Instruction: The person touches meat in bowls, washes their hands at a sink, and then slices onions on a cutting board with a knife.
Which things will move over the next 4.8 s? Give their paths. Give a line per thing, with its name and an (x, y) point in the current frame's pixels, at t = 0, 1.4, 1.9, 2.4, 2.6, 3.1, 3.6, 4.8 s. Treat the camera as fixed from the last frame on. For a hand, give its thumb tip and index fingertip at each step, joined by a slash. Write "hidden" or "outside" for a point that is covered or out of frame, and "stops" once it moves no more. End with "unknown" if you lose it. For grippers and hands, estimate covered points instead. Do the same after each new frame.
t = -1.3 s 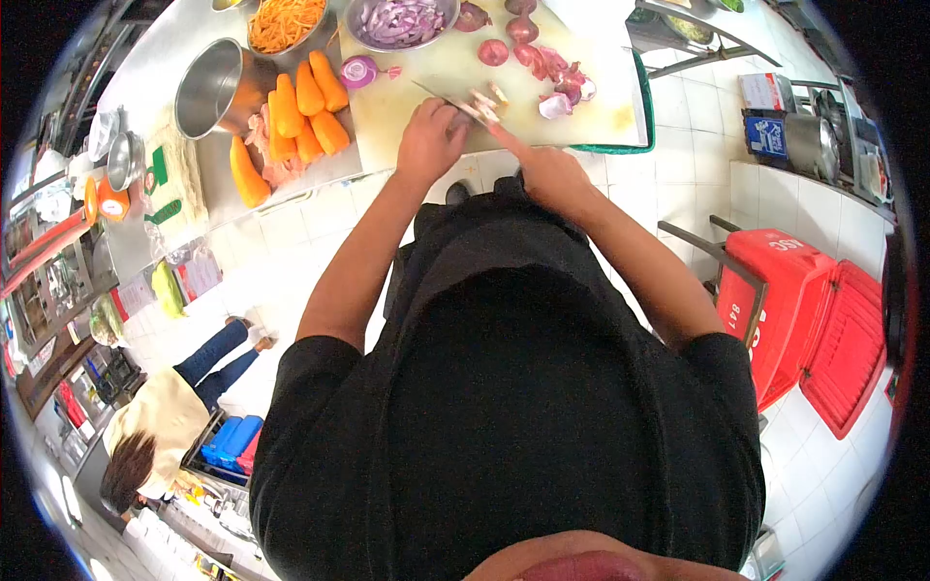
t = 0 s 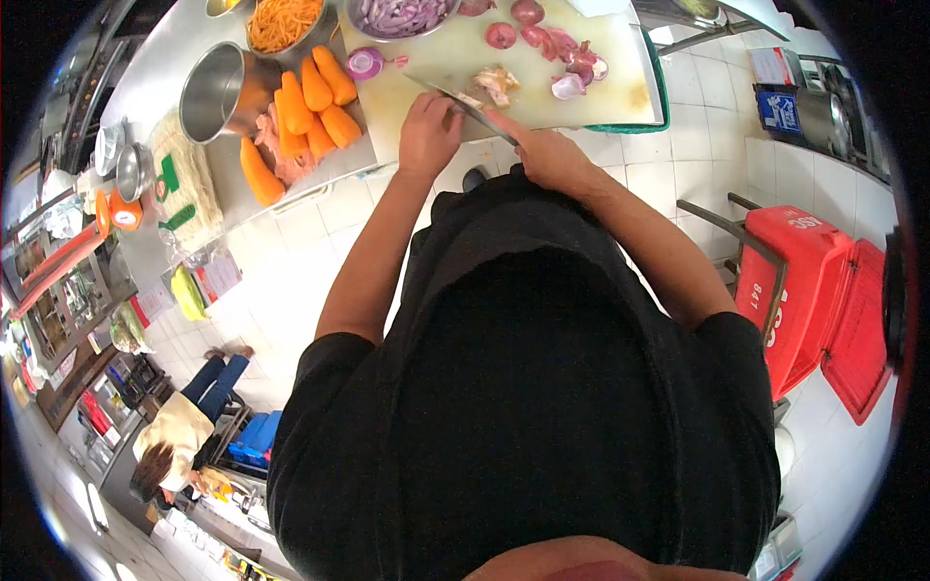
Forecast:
large kitchen knife with black handle: (477, 115) (514, 130) (449, 156) outside outside (492, 100) (502, 95) (502, 95)
handful of pale meat slices: (493, 86) (474, 93) (404, 93) outside outside hidden hidden hidden
left hand: (459, 115)/(451, 104) (493, 90)/(476, 66) (418, 81)/(401, 63) outside outside (217, 74)/(229, 52) (295, 185)/(303, 161) (435, 88)/(429, 71)
right hand: (517, 149)/(490, 107) (529, 174)/(530, 169) (456, 182)/(461, 173) outside outside (535, 142)/(537, 120) outside unknown

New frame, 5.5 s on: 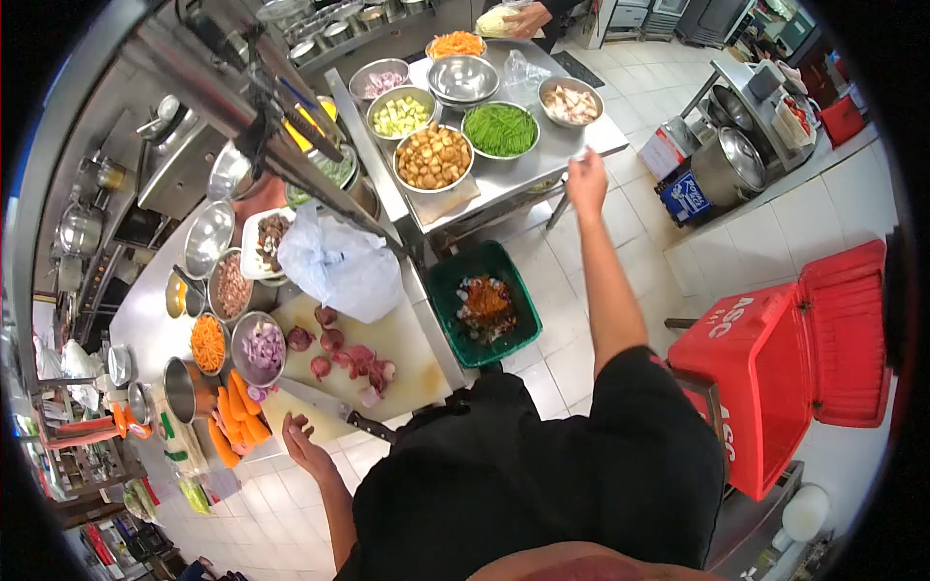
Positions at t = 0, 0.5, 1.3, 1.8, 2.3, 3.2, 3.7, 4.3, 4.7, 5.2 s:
large kitchen knife with black handle: (337, 408) (337, 408) (381, 418) (449, 380) (388, 429) (320, 437) (328, 445) (324, 449) (339, 450) (298, 422)
peeled red onion: (259, 391) (259, 391) (259, 391) (259, 391) (256, 389) (272, 397) (275, 412) (281, 421) (282, 422) (291, 426)
pile of red onion peels: (365, 372) (365, 372) (365, 372) (444, 334) hidden hidden hidden hidden hidden hidden
left hand: (291, 428)/(291, 414) (265, 424)/(264, 408) (278, 423)/(270, 411) (288, 397)/(272, 385) (259, 401)/(238, 387) (273, 411)/(259, 394) (275, 425)/(263, 409) (279, 437)/(268, 420) (280, 436)/(268, 421) (292, 440)/(274, 424)
right hand: (568, 164)/(579, 155) (379, 446)/(366, 419) (409, 467)/(403, 440) (459, 430)/(465, 406) (422, 459)/(402, 440) (340, 478)/(337, 457) (352, 487)/(348, 466) (346, 488)/(339, 467) (361, 492)/(356, 475) (302, 461)/(304, 437)

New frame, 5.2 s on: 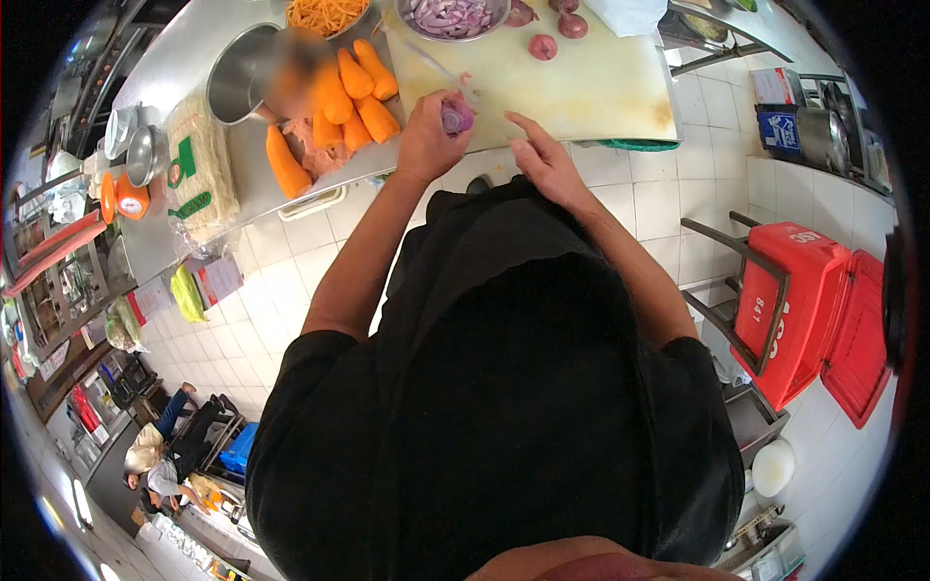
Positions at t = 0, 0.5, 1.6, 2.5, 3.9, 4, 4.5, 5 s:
large kitchen knife with black handle: (487, 103) (427, 117) (435, 111) (532, 82) (512, 138) (493, 146) (612, 164) (649, 135)
peeled red onion: (455, 116) (464, 114) (463, 107) (473, 120) (403, 123) (400, 124) (427, 115) (490, 98)
scrap of red onion skin: hidden hidden hidden (518, 90) (522, 97) (522, 97) (600, 87) (642, 86)
left hand: (466, 128)/(449, 95) (480, 134)/(459, 98) (476, 129)/(460, 89) (475, 132)/(465, 103) (395, 127)/(390, 111) (391, 127)/(385, 113) (422, 118)/(413, 104) (494, 102)/(479, 82)
right hand: (511, 146)/(510, 119) (476, 150)/(483, 103) (482, 149)/(484, 104) (537, 100)/(530, 93) (516, 142)/(512, 139) (514, 154)/(509, 158) (625, 188)/(615, 195) (654, 176)/(661, 175)

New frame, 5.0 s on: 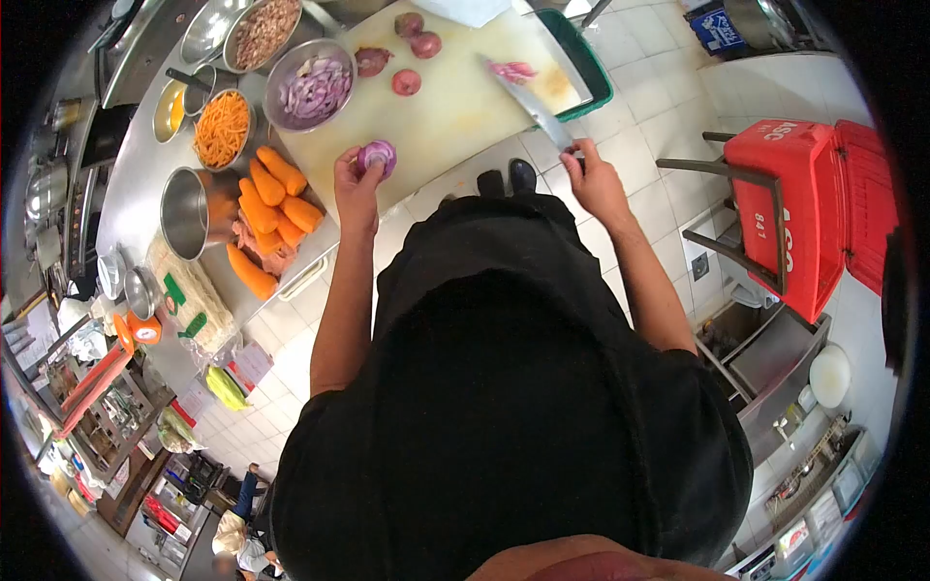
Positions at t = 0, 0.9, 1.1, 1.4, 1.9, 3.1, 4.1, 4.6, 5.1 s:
large kitchen knife with black handle: (543, 116) (601, 99) (606, 132) (656, 104) (445, 131) (529, 86) (615, 80) (643, 151) (467, 120)
peeled red onion: (376, 158) (408, 134) (403, 137) (403, 138) (401, 138) (402, 136) (408, 134) (379, 161) (377, 159)
left hand: (378, 162)/(361, 148) (408, 132)/(388, 126) (402, 139)/(380, 135) (405, 152)/(381, 143) (408, 150)/(390, 140) (398, 152)/(376, 144) (424, 143)/(393, 135) (392, 159)/(362, 151) (386, 166)/(370, 159)
right hand: (563, 156)/(574, 150) (607, 115)/(604, 124) (615, 143)/(614, 152) (655, 130)/(650, 125) (509, 144)/(460, 117) (566, 126)/(549, 79) (617, 93)/(613, 85) (639, 162)/(639, 163) (528, 147)/(490, 109)

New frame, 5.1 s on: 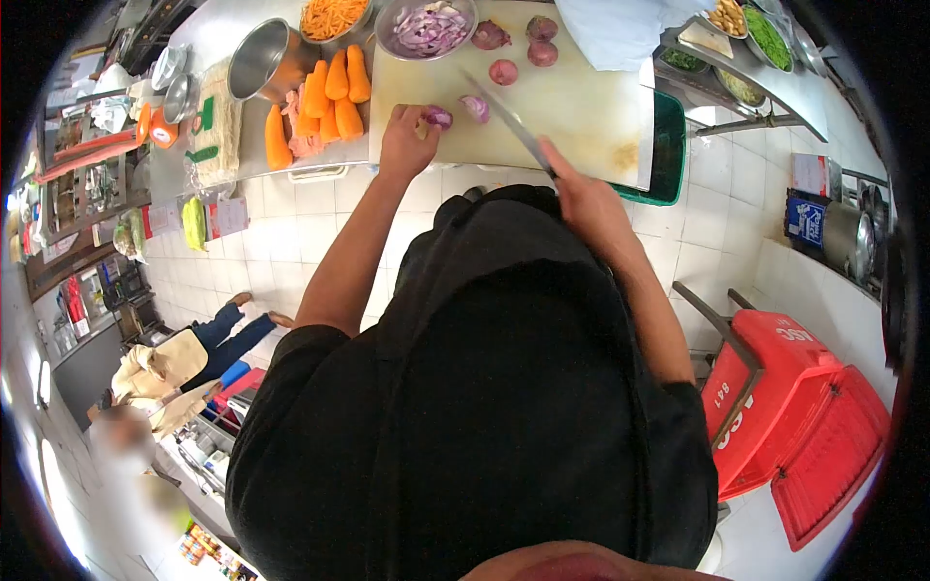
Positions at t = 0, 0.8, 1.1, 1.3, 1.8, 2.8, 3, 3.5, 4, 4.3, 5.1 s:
large kitchen knife with black handle: (525, 135) (476, 130) (478, 136) (474, 132) (476, 134) (487, 141) (476, 132) (474, 134) (472, 138) (471, 131) (501, 53)
peeled red onion: (436, 118) (414, 116) (418, 112) (422, 111) (429, 111) (436, 125) (437, 125) (435, 124) (430, 128) (433, 125) (448, 130)
left hand: (439, 128)/(430, 114) (428, 123)/(425, 112) (429, 122)/(425, 112) (429, 120)/(425, 111) (432, 122)/(426, 113) (434, 126)/(433, 119) (432, 125)/(434, 121) (433, 124)/(431, 120) (434, 123)/(432, 120) (433, 121)/(430, 119) (437, 79)/(439, 37)
right hand: (560, 190)/(550, 139) (515, 175)/(477, 131) (513, 177)/(476, 132) (511, 177)/(473, 130) (512, 175)/(475, 129) (532, 187)/(489, 140) (521, 174)/(482, 132) (515, 179)/(476, 135) (507, 176)/(473, 135) (500, 167)/(469, 127) (516, 69)/(512, 38)

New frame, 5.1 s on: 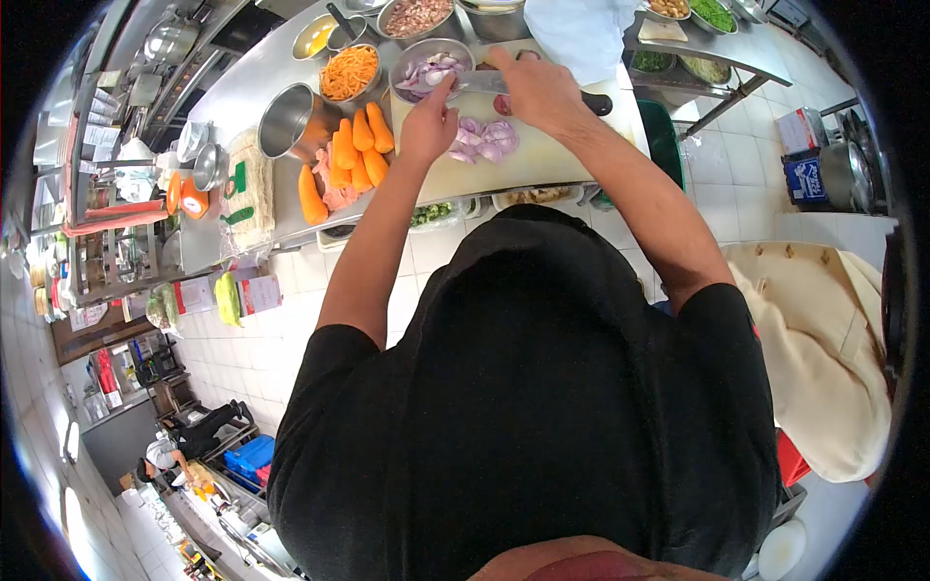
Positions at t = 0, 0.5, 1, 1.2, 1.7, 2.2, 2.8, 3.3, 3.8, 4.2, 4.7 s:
large kitchen knife with black handle: (501, 83) (590, 111) (586, 150) (571, 142) (558, 138) (558, 138) (558, 138) (558, 138) (558, 138) (558, 138) (544, 129)
peeled red onion: (468, 139) (468, 139) (476, 108) (436, 119) (396, 140) (398, 133) (424, 129) (442, 128) (441, 138) (441, 138) (407, 146)
left hand: (454, 113)/(449, 76) (486, 116)/(483, 93) (486, 123)/(482, 110) (449, 134)/(441, 121) (429, 150)/(418, 140) (430, 152)/(419, 139) (434, 149)/(423, 137) (436, 146)/(420, 137) (434, 158)/(416, 148) stops
right hand: (517, 89)/(508, 64) (627, 160)/(638, 123) (618, 195)/(620, 168) (608, 181)/(606, 153) (517, 90)/(509, 76) (438, 62)/(442, 60) (613, 50)/(615, 43) outside (713, 32)/(710, 28) (626, 137)/(620, 117) (593, 158)/(583, 133)

